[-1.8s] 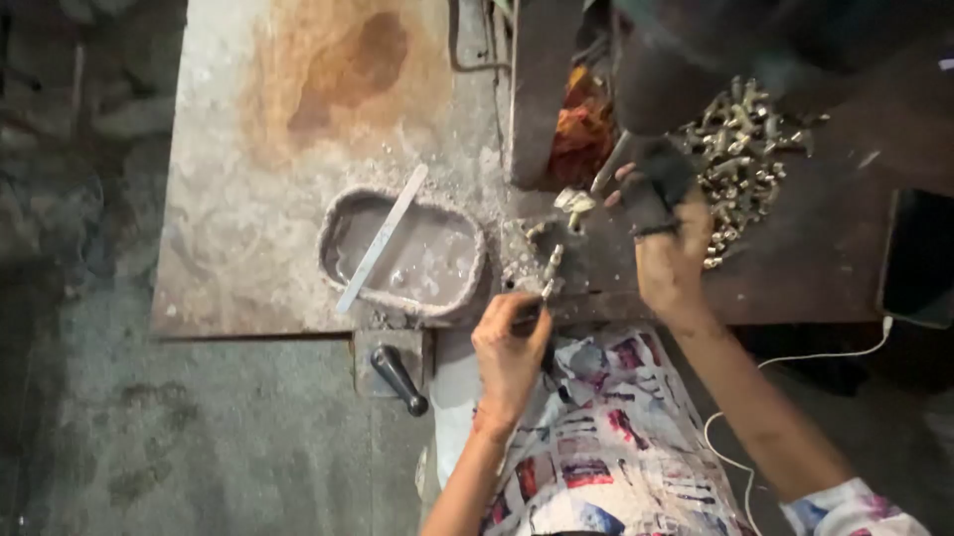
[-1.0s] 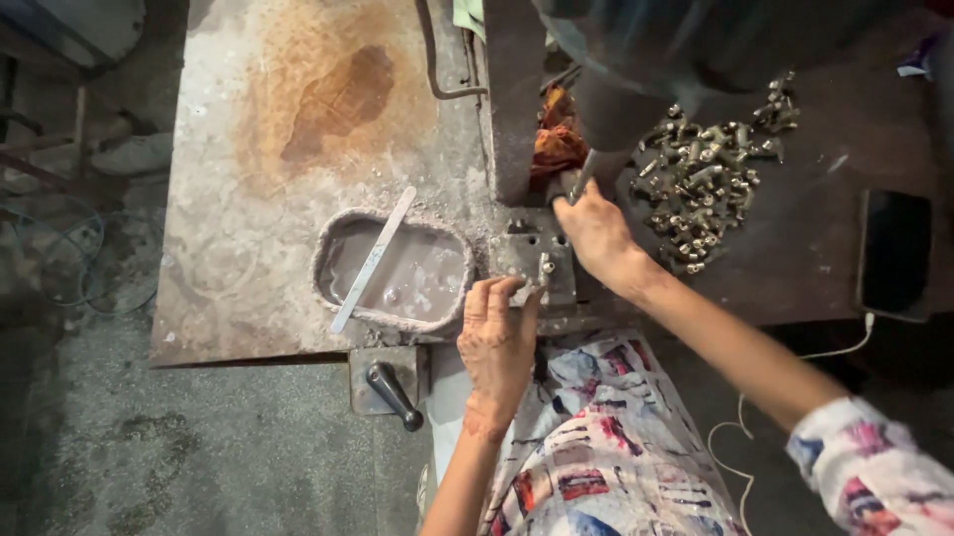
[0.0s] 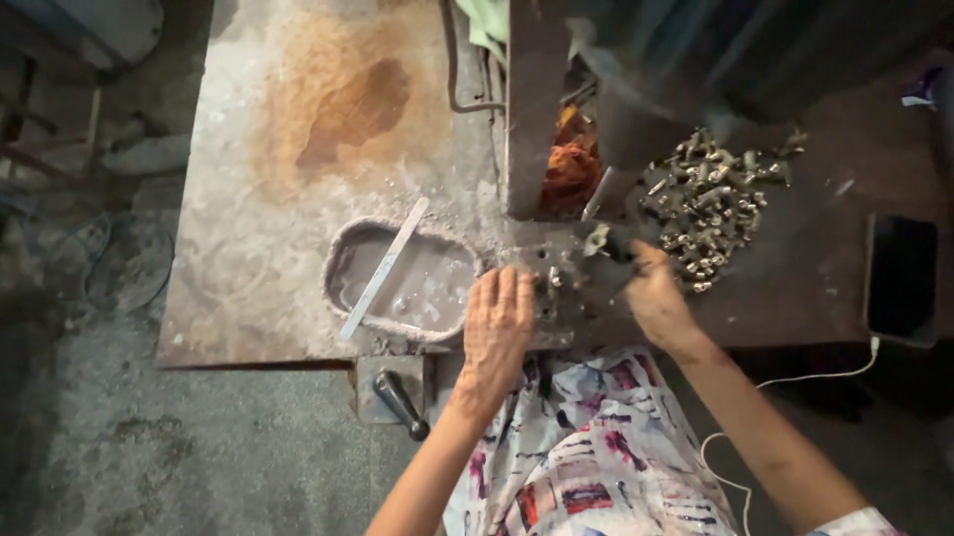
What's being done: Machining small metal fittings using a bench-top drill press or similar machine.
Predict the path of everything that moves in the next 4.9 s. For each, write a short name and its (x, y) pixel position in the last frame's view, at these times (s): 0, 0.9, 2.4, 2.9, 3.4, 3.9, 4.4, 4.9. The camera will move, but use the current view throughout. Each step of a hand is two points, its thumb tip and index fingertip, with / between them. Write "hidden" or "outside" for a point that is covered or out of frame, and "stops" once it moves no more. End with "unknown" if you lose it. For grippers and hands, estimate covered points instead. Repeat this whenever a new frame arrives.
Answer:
black holding tool: (614, 249) (593, 232) (581, 262) (593, 239) (586, 239) (594, 235) (619, 290) (618, 257)
brass fitting: (596, 241) (573, 212) (563, 251) (574, 214) (569, 218) (575, 213) (594, 289) hidden
dull metal fitting: hidden hidden hidden hidden (524, 259) (539, 223) hidden hidden
left hand: (518, 303)/(519, 267) (532, 305)/(537, 260) (569, 255)/(554, 242) (539, 243)/(524, 211) (524, 283)/(520, 261) (542, 255)/(519, 212) (519, 274)/(529, 240) (540, 283)/(534, 253)
right hand: (607, 271)/(600, 242) (606, 266)/(605, 231) (608, 299)/(590, 266) (607, 270)/(609, 230) (591, 268)/(575, 235) (594, 266)/(591, 223) (648, 306)/(628, 277) (617, 281)/(606, 268)

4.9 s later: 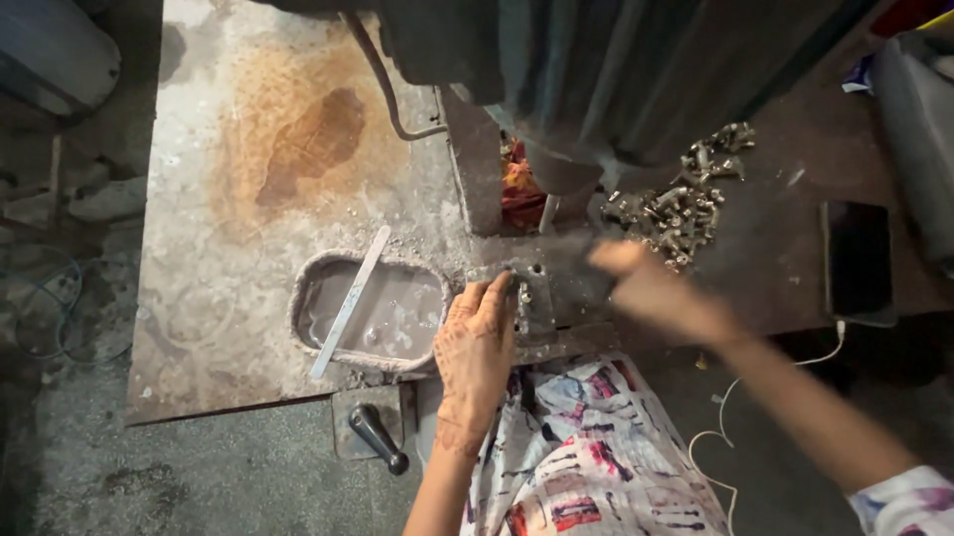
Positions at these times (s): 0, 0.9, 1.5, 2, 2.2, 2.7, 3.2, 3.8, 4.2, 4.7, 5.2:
black holding tool: (593, 265) (568, 254) (544, 259) (557, 234) (553, 226) (548, 239) (546, 249) (580, 250) (583, 261) (612, 223) (632, 263)
brass fitting: (523, 293) (553, 229) (529, 233) (533, 227) (533, 221) (530, 221) (527, 235) (557, 230) (558, 230) (561, 257) (561, 257)
brass fitting: hidden hidden hidden (594, 337) (601, 305) (569, 298) (537, 291) stops
small metal pin: hidden hidden hidden hidden hidden hidden hidden hidden (431, 316) (518, 320) hidden
left hand: (511, 302)/(503, 272) (551, 252)/(538, 219) (620, 275)/(620, 251) (588, 339)/(596, 319) (590, 329)/(584, 299) (530, 302)/(536, 273) (603, 235)/(608, 220) (428, 331)/(430, 316) (418, 318)/(424, 309) (515, 338)/(509, 326) (541, 323)/(532, 313)
right hand: (594, 289)/(582, 277) (564, 268)/(552, 246) (567, 294)/(571, 242) (582, 249)/(558, 215) (564, 242)/(542, 213) (555, 253)/(542, 223) (576, 269)/(561, 228) (576, 279)/(560, 253) (600, 284)/(598, 263) (593, 229)/(603, 201) (620, 273)/(619, 245)

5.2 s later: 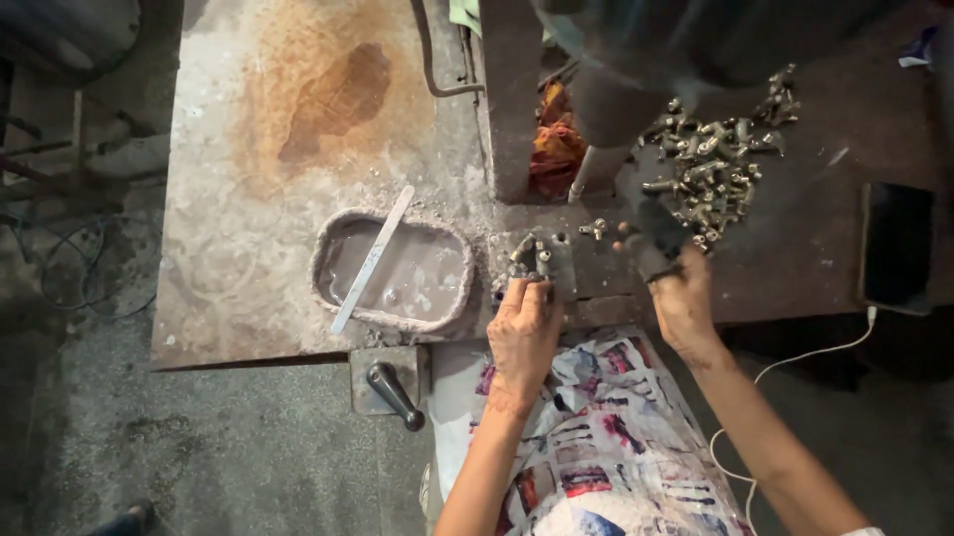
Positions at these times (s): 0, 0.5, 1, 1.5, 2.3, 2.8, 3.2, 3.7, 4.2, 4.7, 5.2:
black holding tool: (656, 238) (630, 219) (579, 266) (585, 218) (597, 222) (583, 214) (576, 218) (577, 221) (583, 216) (592, 220) (586, 232)
brass fitting: (595, 229) (595, 229) (566, 250) (569, 199) (578, 194) (567, 184) (566, 193) (570, 192) (580, 186) (585, 191) (567, 216)
dull metal fitting: (523, 249) (523, 249) (523, 249) (523, 249) (523, 249) (523, 249) (523, 249) (523, 266) (523, 284) (518, 294) hidden
left hand: (557, 296)/(549, 285) (546, 284)/(537, 252) (575, 264)/(554, 255) (548, 289)/(529, 225) (588, 314)/(570, 226) (564, 309)/(558, 229) (572, 304)/(532, 232) (555, 273)/(561, 239) (532, 299)/(515, 273) (529, 307)/(510, 277) (562, 255)/(579, 214)
right hand: (642, 248)/(643, 219) (616, 234)/(604, 213) (598, 288)/(589, 261) (592, 245)/(579, 204) (602, 238)/(582, 200) (591, 234)/(577, 193) (576, 245)/(579, 199) (591, 248)/(584, 210) (589, 237)/(565, 201) (600, 250)/(571, 204) (594, 257)/(578, 229)

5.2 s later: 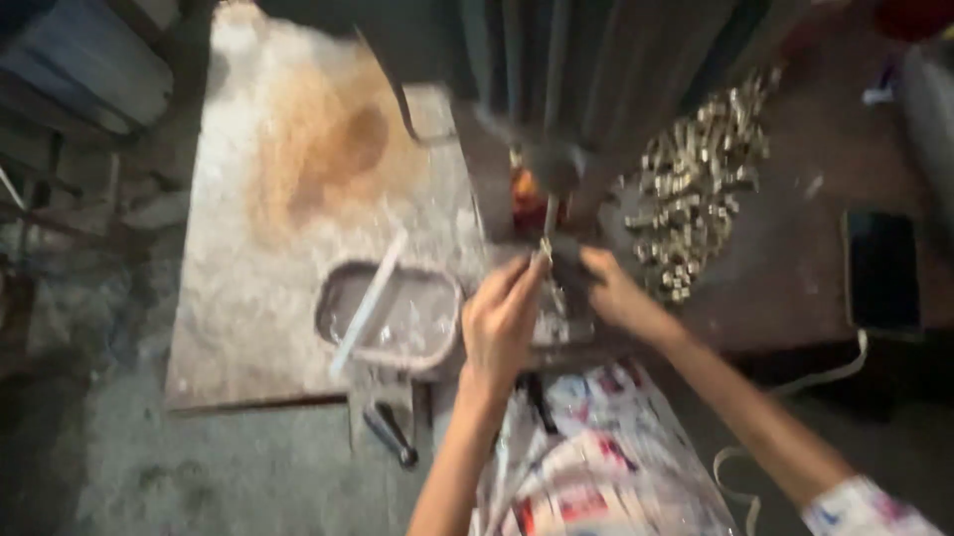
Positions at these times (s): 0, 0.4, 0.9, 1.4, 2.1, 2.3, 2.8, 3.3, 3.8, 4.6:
black holding tool: (569, 265) (705, 257) (557, 294) (553, 260) (546, 258) (539, 260) (551, 248) (546, 250) (556, 250) (560, 263)
brass fitting: (559, 298) (559, 298) (548, 296) (534, 232) (543, 224) (540, 224) (567, 207) (571, 207) (554, 220) (453, 261)
left hand: (536, 286)/(546, 248) (524, 291)/(513, 263) (522, 320)/(521, 296) (529, 262)/(519, 233) (617, 350)/(628, 314) (620, 234)/(629, 205) (565, 330)/(541, 282) (647, 215)/(651, 187) (625, 346)/(618, 315) (423, 331)/(429, 319)
right hand: (579, 289)/(562, 262) (734, 265)/(695, 234) (583, 302)/(567, 290) (569, 279)/(569, 247) (564, 278)/(543, 252) (562, 288)/(564, 245) (574, 268)/(563, 230) (568, 271)/(562, 232) (577, 281)/(563, 238) (561, 279)/(540, 255)

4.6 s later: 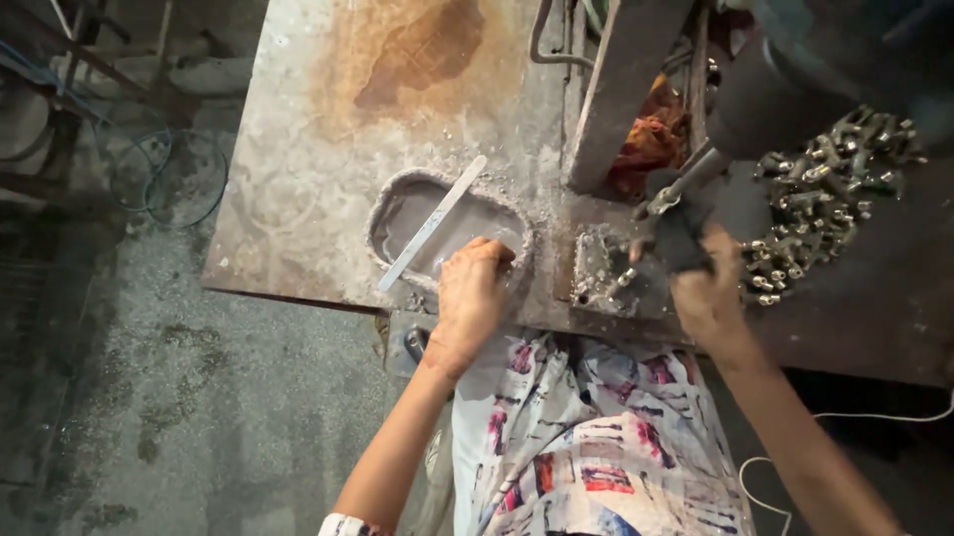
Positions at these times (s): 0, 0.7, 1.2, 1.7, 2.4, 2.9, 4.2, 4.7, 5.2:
black holding tool: (678, 232) (674, 236) (684, 229) (676, 238) (678, 264) (682, 236) (642, 280) (663, 233) (642, 232)
brass fitting: (662, 201) (660, 205) (670, 201) (665, 209) (656, 245) (667, 211) hidden hidden hidden
brass fitting: (626, 278) (626, 278) (626, 278) (626, 278) (626, 278) (626, 278) (617, 284) (661, 199) (632, 199)
dull metal fitting: hidden hidden hidden (604, 274) (626, 243) (650, 209) hidden hidden hidden
left hand: (498, 269)/(506, 257) (592, 324)/(589, 306) (614, 272)/(620, 253) (607, 294)/(597, 258) (609, 263)/(633, 239) (642, 233)/(630, 188) (611, 295)/(616, 274) (671, 227)/(653, 188) (732, 217)/(742, 176)
right hand: (673, 250)/(658, 219) (658, 251)/(647, 223) (676, 267)/(663, 218) (669, 252)/(659, 222) (676, 288)/(662, 256) (674, 262)/(665, 225) (682, 312)/(663, 279) (661, 256)/(661, 220) (659, 271)/(673, 222)

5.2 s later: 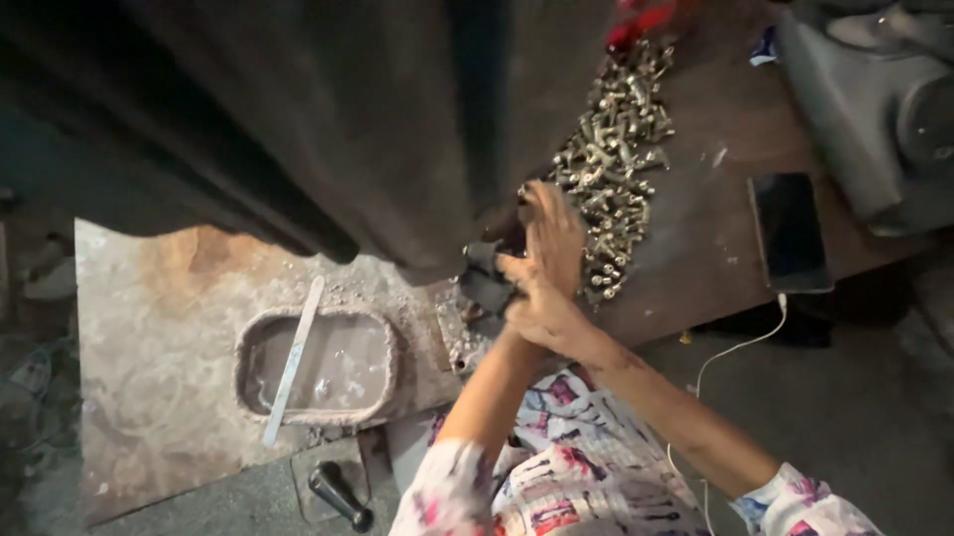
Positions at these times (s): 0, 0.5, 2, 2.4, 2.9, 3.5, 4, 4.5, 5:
black holding tool: (484, 280) (474, 281) (489, 261) (486, 262) (495, 292) (482, 299) (483, 300) (495, 288) (488, 300)
brass fitting: (459, 259) (448, 261) (459, 265) (461, 265) (471, 273) (461, 278) (460, 278) (473, 267) (466, 277)
brass fitting: hidden hidden (512, 302) (483, 344) stops
left hand: (555, 231)/(546, 195) (532, 296)/(541, 281) (530, 329)/(535, 299) (560, 329)/(566, 316) (358, 389)/(367, 374) (361, 398)/(368, 384) (479, 389)/(470, 380) (472, 343)/(474, 313) (452, 393)/(443, 373)
right hand: (515, 307)/(505, 260) (504, 303)/(495, 261) (519, 272)/(488, 236) (528, 283)/(513, 253) (501, 316)/(468, 279) (485, 314)/(466, 299) (482, 322)/(463, 294) (509, 307)/(485, 276) (494, 325)/(465, 293)

